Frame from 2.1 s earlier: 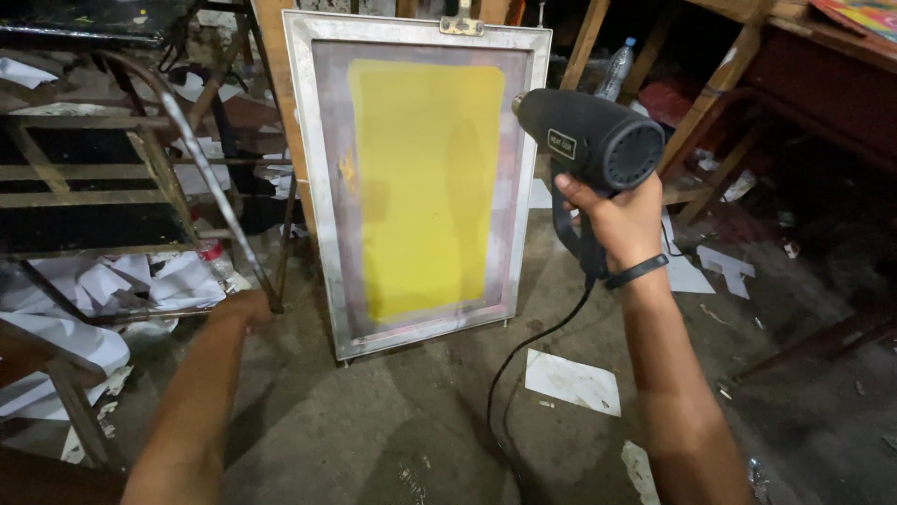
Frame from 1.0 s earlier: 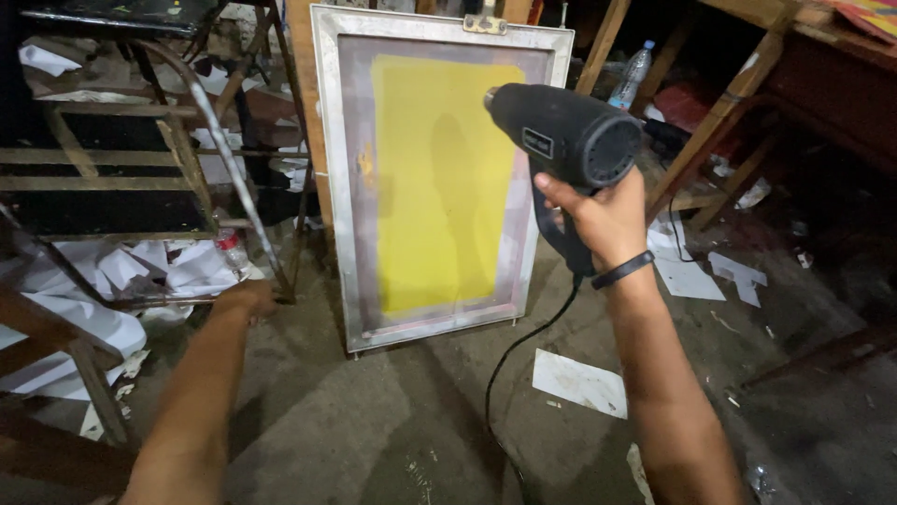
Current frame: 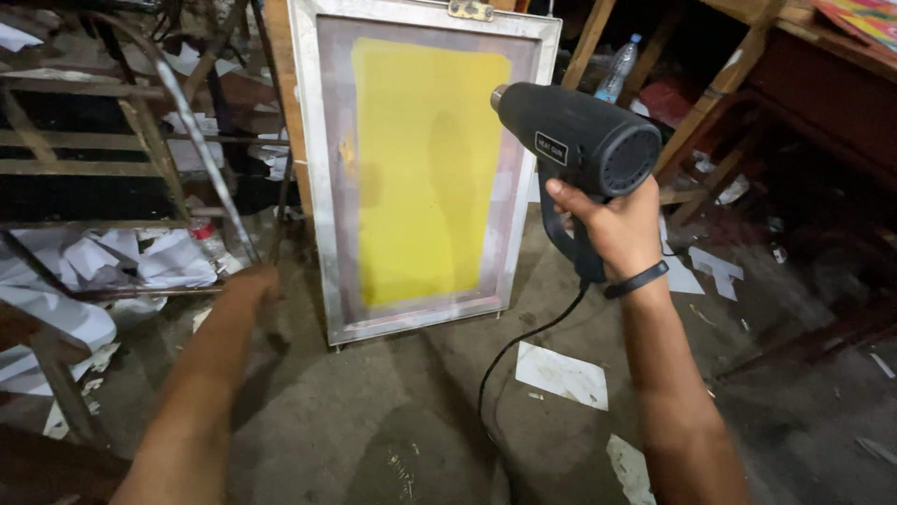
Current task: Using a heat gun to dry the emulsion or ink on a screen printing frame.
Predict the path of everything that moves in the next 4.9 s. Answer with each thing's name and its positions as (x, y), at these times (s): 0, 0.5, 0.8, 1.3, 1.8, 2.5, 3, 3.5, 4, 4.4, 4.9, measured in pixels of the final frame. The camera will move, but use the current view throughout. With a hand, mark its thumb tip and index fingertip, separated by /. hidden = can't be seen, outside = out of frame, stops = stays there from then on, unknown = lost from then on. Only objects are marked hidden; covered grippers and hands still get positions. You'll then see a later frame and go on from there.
black heat gun: (575, 143) (479, 164) (477, 199) (570, 256) (488, 267) (526, 276) (519, 285) (429, 331) (510, 313) (537, 320) (454, 334)
left hand: (277, 289)/(269, 296) (263, 305)/(244, 302) (258, 275)/(249, 284) (292, 291)/(291, 286) (280, 299)/(276, 299) (284, 295)/(275, 309) (301, 263)/(294, 291) (271, 313)/(265, 310) (290, 278)/(285, 289) (294, 267)/(289, 292) (268, 303)/(259, 300)
right hand: (549, 186)/(567, 176) (465, 209)/(489, 197) (467, 241)/(491, 212) (549, 287)/(568, 267) (476, 311)/(496, 274) (508, 317)/(543, 270) (505, 329)/(544, 269) (456, 363)/(450, 299) (505, 356)/(535, 294) (528, 360)/(563, 303) (477, 364)/(474, 305)

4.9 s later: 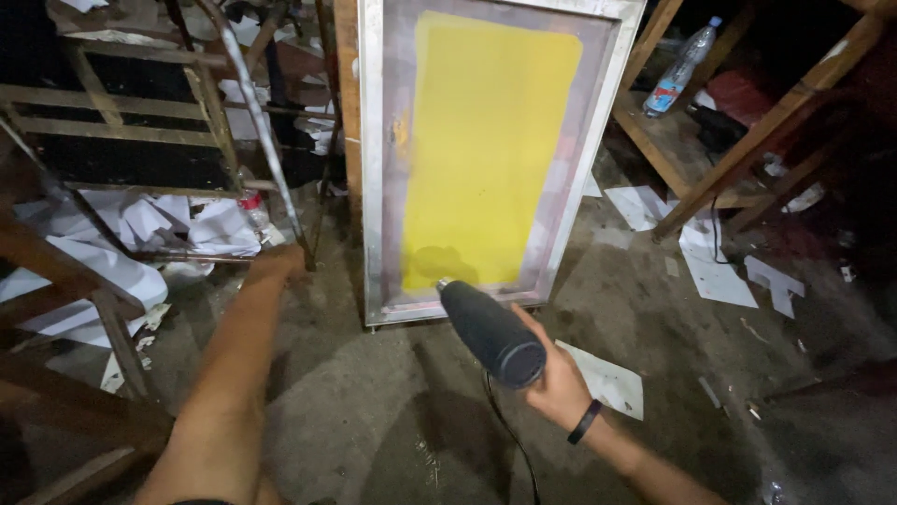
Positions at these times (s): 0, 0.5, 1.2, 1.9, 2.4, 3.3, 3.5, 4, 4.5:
black heat gun: (492, 334) (491, 345) (588, 342) (508, 364) (503, 372) (588, 352) (593, 353) (551, 361) (526, 367)
left hand: (305, 281)/(297, 276) (303, 285)/(293, 278) (336, 282)/(319, 269) (324, 282)/(309, 276) (310, 279)/(303, 276) (334, 278)/(319, 273) (346, 276)/(335, 270) (339, 261)/(324, 256) (332, 283)/(307, 276)
right hand: (514, 368)/(516, 305) (510, 376)/(511, 314) (580, 383)/(614, 323) (530, 394)/(527, 330) (540, 406)/(516, 337) (602, 397)/(608, 331) (599, 398)/(618, 336) (571, 399)/(570, 333) (559, 404)/(542, 337)

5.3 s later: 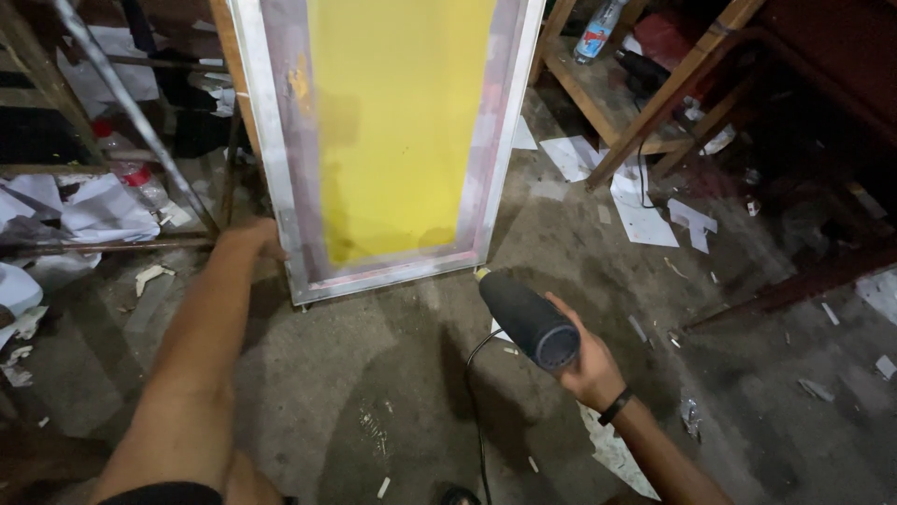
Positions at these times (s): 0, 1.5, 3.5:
black heat gun: (528, 320) (483, 258) (615, 413)
screen printing frame with yellow emulsion: (398, 118) (398, 118) (444, 124)
left hand: (291, 254)/(276, 244) (228, 258)/(200, 270) (380, 154)/(352, 135)
right hand: (544, 362)/(550, 299) (478, 312)/(519, 234) (589, 433)/(618, 413)

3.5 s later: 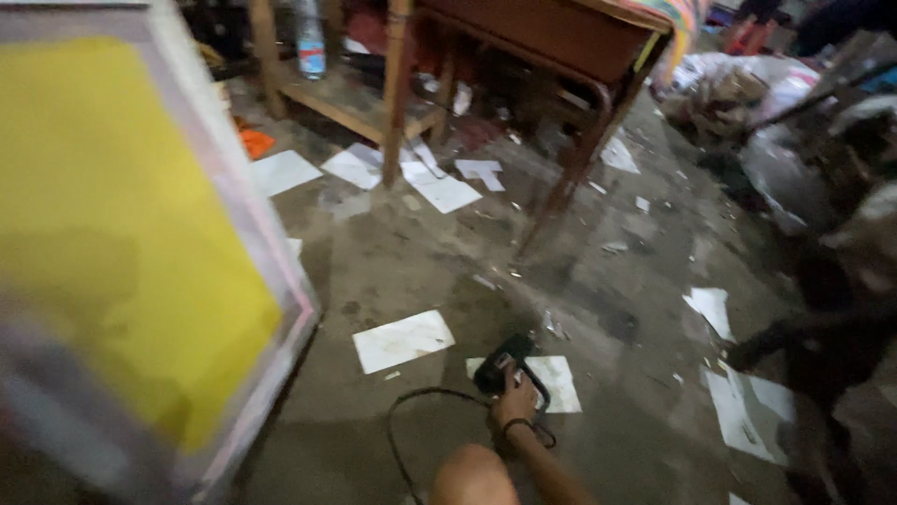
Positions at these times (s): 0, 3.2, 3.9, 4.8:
screen printing frame with yellow emulsion: (119, 238) (183, 403) (211, 382) (172, 377)
left hand: (72, 304)/(8, 305) outside outside outside
right hand: (499, 399)/(510, 366) (372, 294)/(376, 279) (394, 278)/(410, 274) (385, 282)/(392, 290)

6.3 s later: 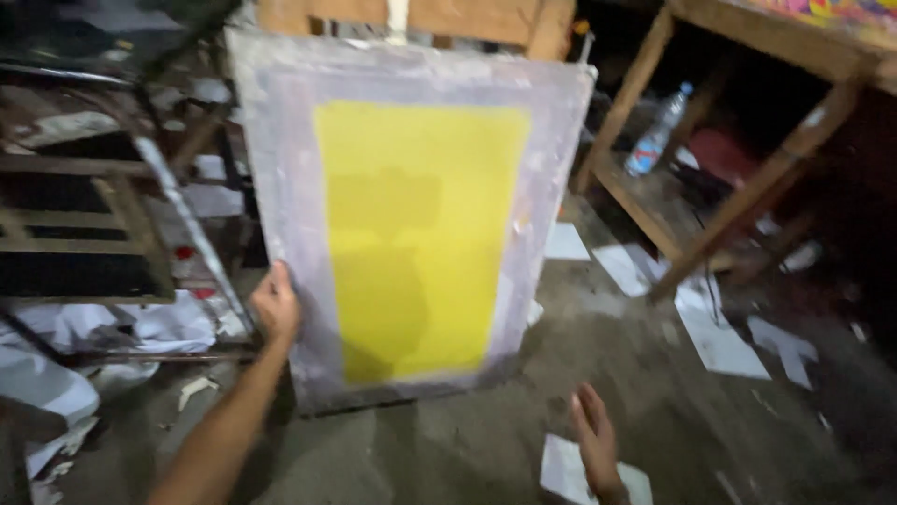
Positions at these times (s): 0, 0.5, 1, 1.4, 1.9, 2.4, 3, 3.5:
black heat gun: hidden hidden outside outside (870, 412) (545, 359) (455, 353) (554, 337)
left hand: (276, 266)/(289, 284) (233, 292)/(248, 305) (314, 345)/(313, 345) (266, 362)/(264, 360) (216, 379)/(219, 369) (272, 342)/(243, 350) (271, 362)/(255, 367) (278, 361)/(262, 368)

